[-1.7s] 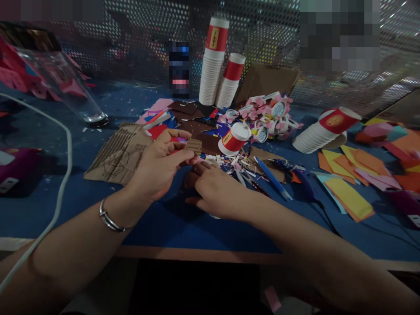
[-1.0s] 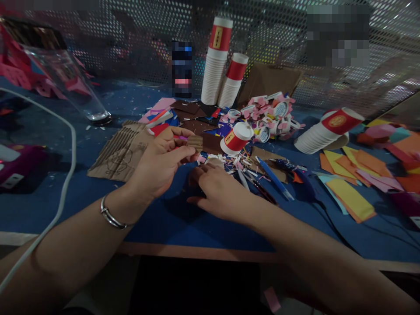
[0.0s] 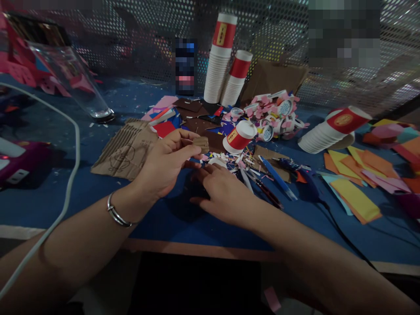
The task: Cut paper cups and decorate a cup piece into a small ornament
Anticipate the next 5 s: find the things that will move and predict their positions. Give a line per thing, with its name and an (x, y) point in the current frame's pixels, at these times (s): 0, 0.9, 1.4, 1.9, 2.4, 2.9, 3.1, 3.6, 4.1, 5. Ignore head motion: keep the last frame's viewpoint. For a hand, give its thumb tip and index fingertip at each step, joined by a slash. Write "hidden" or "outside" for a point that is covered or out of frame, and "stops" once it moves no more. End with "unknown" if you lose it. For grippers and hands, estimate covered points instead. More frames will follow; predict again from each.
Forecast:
small corrugated cardboard piece: (201, 144) (202, 145) (204, 148) (213, 158) (212, 161) (211, 160) (212, 161) (213, 161) (213, 162) (215, 165)
rolled blue paper strip: hidden hidden (209, 174) (218, 161) (218, 163) (228, 158) (230, 159) stops
left hand: (202, 148)/(199, 141) (205, 148)/(203, 139) (208, 152)/(200, 148) (217, 169)/(210, 159) (220, 169)/(212, 161) (225, 166)/(213, 163) (226, 168)/(214, 162) (227, 170)/(214, 163) (227, 167)/(214, 165) (237, 175)/(212, 172)
right hand: (193, 198)/(196, 183) (194, 198)/(194, 182) (210, 173)/(215, 175) (223, 157)/(229, 159) (224, 160)/(228, 161) (218, 162)/(222, 157) (218, 163)/(225, 162) (219, 165)/(226, 160) (218, 167)/(221, 162) (220, 167)/(224, 168)

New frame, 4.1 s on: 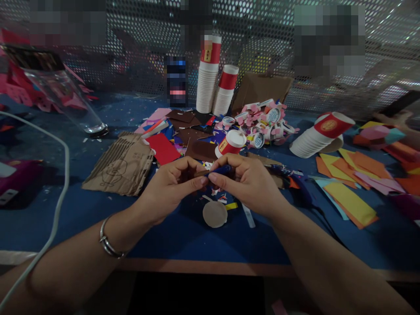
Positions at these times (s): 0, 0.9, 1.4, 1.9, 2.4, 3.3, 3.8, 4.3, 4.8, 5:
small corrugated cardboard piece: (202, 174) (203, 178) (200, 174) (201, 170) (202, 170) (204, 170) (203, 168) (205, 169) (208, 179) (212, 185)
rolled blue paper strip: (220, 171) (221, 169) (218, 164) (215, 163) (210, 160) (195, 157) (191, 156) (192, 158) (198, 165) (202, 169)
blue hot glue gun: (299, 183) (299, 183) (299, 183) (299, 183) (299, 183) (299, 183) (299, 183) (299, 183) (296, 185) (276, 182)
left hand: (215, 179)/(204, 176) (224, 188)/(201, 184) (216, 177)/(201, 178) (214, 174)/(203, 173) (208, 168)/(203, 163) (214, 174)/(208, 178) (207, 168)/(201, 177) (209, 168)/(204, 176) (213, 175)/(206, 186) (217, 180)/(205, 194)
right hand: (207, 179)/(210, 174) (209, 179)/(213, 180) (204, 175)/(211, 174) (206, 175)/(205, 165) (209, 173)/(208, 174) (212, 170)/(213, 175) (258, 162)/(262, 172) (286, 185)/(302, 181) (291, 191)/(306, 187) (278, 199)/(292, 198)

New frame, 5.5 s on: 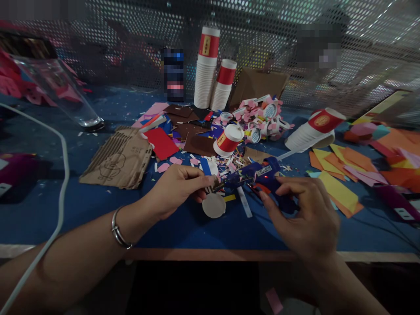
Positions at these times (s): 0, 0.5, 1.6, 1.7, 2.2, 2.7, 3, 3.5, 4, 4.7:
small corrugated cardboard piece: (212, 184) (213, 184) (212, 183) (212, 178) (208, 169) (204, 164) (197, 157) (196, 156) (196, 153) (200, 161)
rolled blue paper strip: (205, 167) (205, 168) (200, 169) (198, 165) (192, 159) (188, 154) (182, 148) (180, 147) (180, 147) (187, 150)
blue hot glue gun: (261, 176) (261, 176) (269, 175) (276, 173) (295, 170) (283, 172) (286, 177) stops
left hand: (218, 179)/(207, 192) (218, 181)/(207, 193) (216, 178)/(210, 184) (216, 174)/(211, 179) (212, 169)/(204, 175) (204, 161)/(199, 166) (199, 153)/(192, 160) (196, 153)/(190, 160) (198, 151)/(195, 154) (206, 159)/(202, 162)
right hand: (264, 190)/(277, 196) (266, 190)/(279, 202) (271, 193)/(282, 209) (274, 192)/(285, 206) (289, 177)/(303, 180) (282, 176)/(286, 179) (224, 185)/(218, 187) (207, 180)/(208, 181) (209, 181)/(206, 184) (213, 181)/(219, 181)

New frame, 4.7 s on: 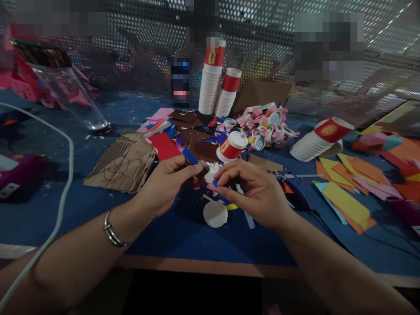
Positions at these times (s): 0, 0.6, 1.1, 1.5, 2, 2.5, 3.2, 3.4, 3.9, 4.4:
small corrugated cardboard piece: (203, 168) (210, 176) (213, 179) (213, 181) (214, 181) (207, 177) (204, 170) stops
rolled blue paper strip: (190, 157) (198, 163) (200, 168) (202, 171) (204, 169) (200, 163) (193, 159) (193, 159) (194, 159) (192, 163)
left hand: (209, 166)/(205, 169) (216, 176)/(212, 176) (219, 181)/(213, 183) (220, 184)/(212, 188) (223, 189)/(214, 186) (218, 186)/(212, 180) (214, 176)/(209, 172) (212, 176)/(205, 174) (214, 178)/(208, 176) (220, 185)/(211, 174)
right hand: (216, 189)/(221, 190) (212, 187)/(221, 179) (212, 188)/(220, 178) (213, 190)/(221, 179) (213, 192)/(221, 178) (215, 188)/(219, 175) (229, 171)/(229, 174) (233, 175)/(234, 177) (234, 171)/(232, 173) (216, 182)/(213, 168)

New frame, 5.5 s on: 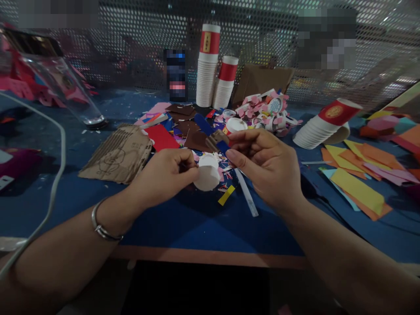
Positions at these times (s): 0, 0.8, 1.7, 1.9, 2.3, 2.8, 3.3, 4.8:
small corrugated cardboard piece: (216, 140) (204, 154) (202, 158) (202, 156) (162, 120) (182, 134) (185, 139) (189, 142)
rolled blue paper strip: (203, 124) hidden (185, 154) (185, 151) (142, 123) (165, 134) (168, 136) (174, 140)
rolled blue paper strip: (224, 149) (215, 159) (217, 160) (216, 159) (180, 122) (199, 139) (200, 143) (203, 147)
white paper cup bottom: (207, 178) (201, 159) (198, 156) (198, 153) (157, 119) (179, 134) (181, 139) (186, 141)
white paper cup bottom: (209, 163) (209, 163) (209, 163) (209, 163) (209, 163) (200, 174) (204, 180) (200, 173)
left hand: (199, 172)/(193, 177) (207, 160)/(203, 151) (202, 160)/(197, 144) (204, 156)/(200, 145) (165, 124)/(151, 121) (187, 137)/(175, 134) (187, 140)/(179, 138) (194, 143)/(189, 142)
right hand: (226, 152)/(229, 146) (221, 164)/(206, 159) (219, 164)/(210, 160) (220, 162)/(213, 157) (220, 163)/(216, 160) (211, 180)/(211, 183) (213, 169)/(212, 173) (200, 188)/(194, 165)

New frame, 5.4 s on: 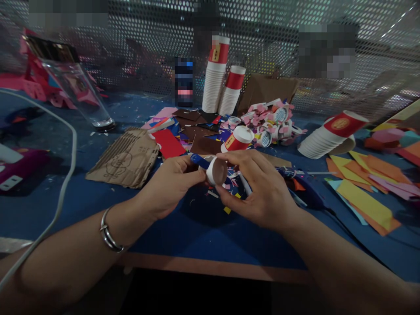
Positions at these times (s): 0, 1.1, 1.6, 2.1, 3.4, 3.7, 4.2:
rolled blue paper strip: (200, 161) (207, 161) (202, 158) (208, 157) (210, 160) (212, 162) (218, 162)
left hand: (223, 177)/(219, 168) (225, 182)/(221, 167) (225, 172)/(214, 165) (226, 173)/(215, 169) (225, 181)/(210, 168) (228, 187)/(211, 171) (228, 193)/(216, 172)
right hand: (221, 183)/(215, 161) (227, 186)/(220, 162) (226, 184)/(224, 181) (227, 186)/(230, 191) (228, 187)/(227, 192) (228, 186)/(229, 191) (227, 190)/(224, 197)

